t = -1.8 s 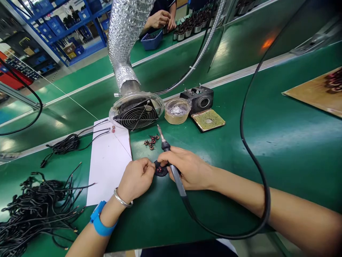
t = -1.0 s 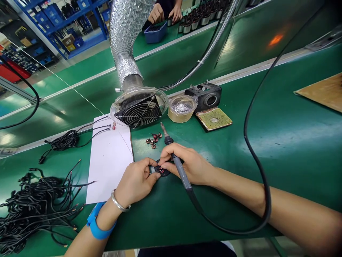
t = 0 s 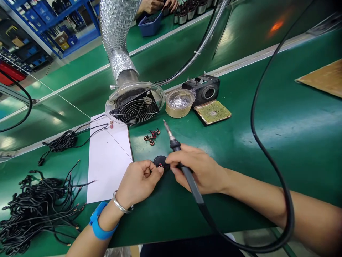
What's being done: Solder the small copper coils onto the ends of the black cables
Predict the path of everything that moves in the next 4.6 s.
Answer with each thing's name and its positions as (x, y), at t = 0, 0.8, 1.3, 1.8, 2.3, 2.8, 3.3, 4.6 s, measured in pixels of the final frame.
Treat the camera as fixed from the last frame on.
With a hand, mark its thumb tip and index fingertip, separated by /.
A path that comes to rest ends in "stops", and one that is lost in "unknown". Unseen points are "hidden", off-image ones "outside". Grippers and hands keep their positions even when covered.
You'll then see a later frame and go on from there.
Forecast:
soldering iron: (185, 170) (180, 159) (174, 170) (174, 174) (174, 179) (175, 184) (176, 167) (183, 175)
bundled black cable: hidden hidden hidden (54, 213) outside (81, 232) (86, 223) (90, 217)
left hand: (162, 168)/(155, 179) (148, 166)/(146, 167) (153, 169)/(156, 168) (87, 193)/(93, 185) unknown
right hand: (177, 168)/(167, 167) (174, 159)/(164, 156) (164, 172)/(156, 173) unknown

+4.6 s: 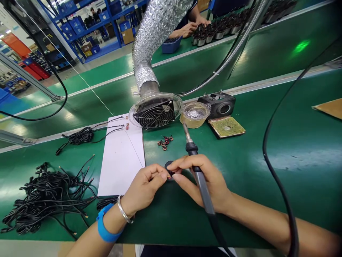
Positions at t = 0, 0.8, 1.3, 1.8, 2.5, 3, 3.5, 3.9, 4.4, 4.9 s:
soldering iron: (199, 177) (192, 178) (190, 181) (230, 182) (234, 177) (231, 181) (234, 185) (237, 182) (185, 181) (184, 184)
bundled black cable: (108, 202) (108, 203) (109, 201) (110, 200) (112, 198) (113, 197) stops
left hand: (168, 171)/(167, 180) (167, 176)/(168, 183) (169, 172)/(166, 180) (163, 167)/(163, 173) (165, 166)/(164, 173) (166, 167)/(165, 174) (166, 166)/(165, 174) (166, 166)/(165, 174) (168, 170)/(167, 180) (171, 169)/(169, 183)
right hand: (177, 176)/(178, 169) (175, 172)/(168, 172) (177, 173)/(166, 171) (201, 168)/(193, 151) (203, 169)/(199, 166) (201, 173)/(196, 170) (205, 177)/(197, 172) (205, 172)/(198, 162) (172, 174)/(164, 171) (174, 175)/(164, 172)

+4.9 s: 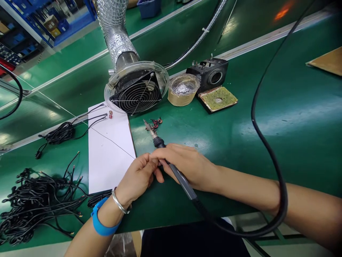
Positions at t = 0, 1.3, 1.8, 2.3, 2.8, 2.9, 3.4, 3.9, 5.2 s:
soldering iron: (174, 170) (235, 185) (244, 188) (183, 165) (181, 171) (182, 169) (183, 169) (242, 169) (251, 172)
bundled black cable: (99, 199) (105, 199) (105, 199) (103, 199) (102, 201) (102, 201) (105, 201) (108, 199) (114, 195)
left hand: (160, 156)/(160, 170) (158, 158)/(160, 168) (158, 158)/(160, 167) (157, 157)/(158, 167) (159, 159)/(161, 169) (160, 159)/(160, 170) (165, 158)/(164, 168) (163, 152)/(161, 162) (165, 151)/(165, 161)
right hand: (164, 162)/(153, 160) (203, 175)/(193, 169) (211, 178)/(200, 168) (167, 159)/(159, 159) (165, 163)/(155, 162) (166, 162)/(156, 161) (169, 163)/(158, 161) (204, 157)/(195, 142) (215, 166)/(205, 159)

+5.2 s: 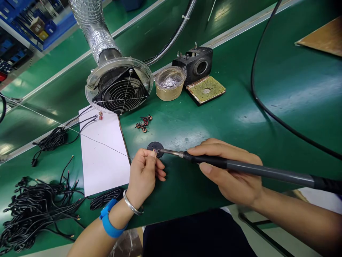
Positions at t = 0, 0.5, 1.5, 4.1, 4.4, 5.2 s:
soldering iron: (232, 165) (236, 159) (173, 158) hidden (188, 161) (188, 162)
bundled black cable: (106, 198) (104, 201) (99, 194) (83, 228) (81, 224) (76, 229)
small copper coil: (156, 151) (156, 151) (154, 156) hidden (172, 161) hidden
left hand: (155, 150)/(156, 159) (154, 150)/(156, 160) (152, 165)/(154, 168) (163, 172)/(162, 169) (159, 171)/(159, 169) (158, 175)/(161, 172)
right hand: (201, 160)/(189, 155) (203, 153)/(192, 146) (162, 156)/(156, 153) unknown

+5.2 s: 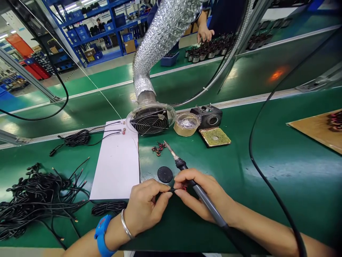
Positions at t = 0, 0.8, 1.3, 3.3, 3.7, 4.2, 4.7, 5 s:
soldering iron: (198, 189) (189, 183) (123, 142) (173, 148) (182, 160) (181, 182) (186, 178) (185, 186)
bundled black cable: (109, 208) (95, 216) (79, 142) stops
bundled black cable: hidden hidden hidden (85, 200) (86, 191) stops
small copper coil: hidden hidden hidden hidden (170, 154) (165, 174) (166, 171) (166, 174)
left hand: (168, 194)/(170, 193) (76, 218)/(80, 210) (68, 150)/(68, 145) (86, 208)/(86, 205) (130, 190)/(134, 190) (157, 177)/(160, 180) (160, 172)/(158, 180) (158, 171)/(159, 176)
right hand: (179, 190)/(176, 183) (168, 180)/(165, 177) (122, 140)/(115, 140) (166, 149)/(167, 142) (170, 158)/(171, 154) (169, 176)/(169, 175) (173, 173)/(174, 171) (175, 180)/(170, 180)

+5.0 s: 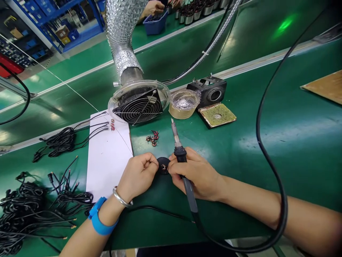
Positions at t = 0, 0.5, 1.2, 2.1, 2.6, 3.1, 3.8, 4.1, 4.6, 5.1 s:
soldering iron: (186, 178) (179, 173) (178, 166) (181, 166) (178, 174) (184, 163) (186, 164) (187, 174) (194, 182) (188, 177)
left hand: (155, 164)/(156, 171) (161, 169)/(157, 179) (157, 167)/(156, 173) (159, 165)/(160, 165) (159, 169)/(163, 165) (156, 170)/(159, 168) (165, 164)/(164, 169) (163, 162)/(163, 168) (160, 163)/(161, 166) (158, 163)/(156, 170)
right hand: (174, 172)/(168, 174) (174, 172)/(161, 167) (170, 161)/(164, 161) (168, 162)/(163, 159) (168, 163)/(158, 160) (169, 157)/(163, 156) (171, 158)/(165, 156) (171, 163)/(161, 159) (177, 166)/(165, 163) (175, 168)/(164, 165)

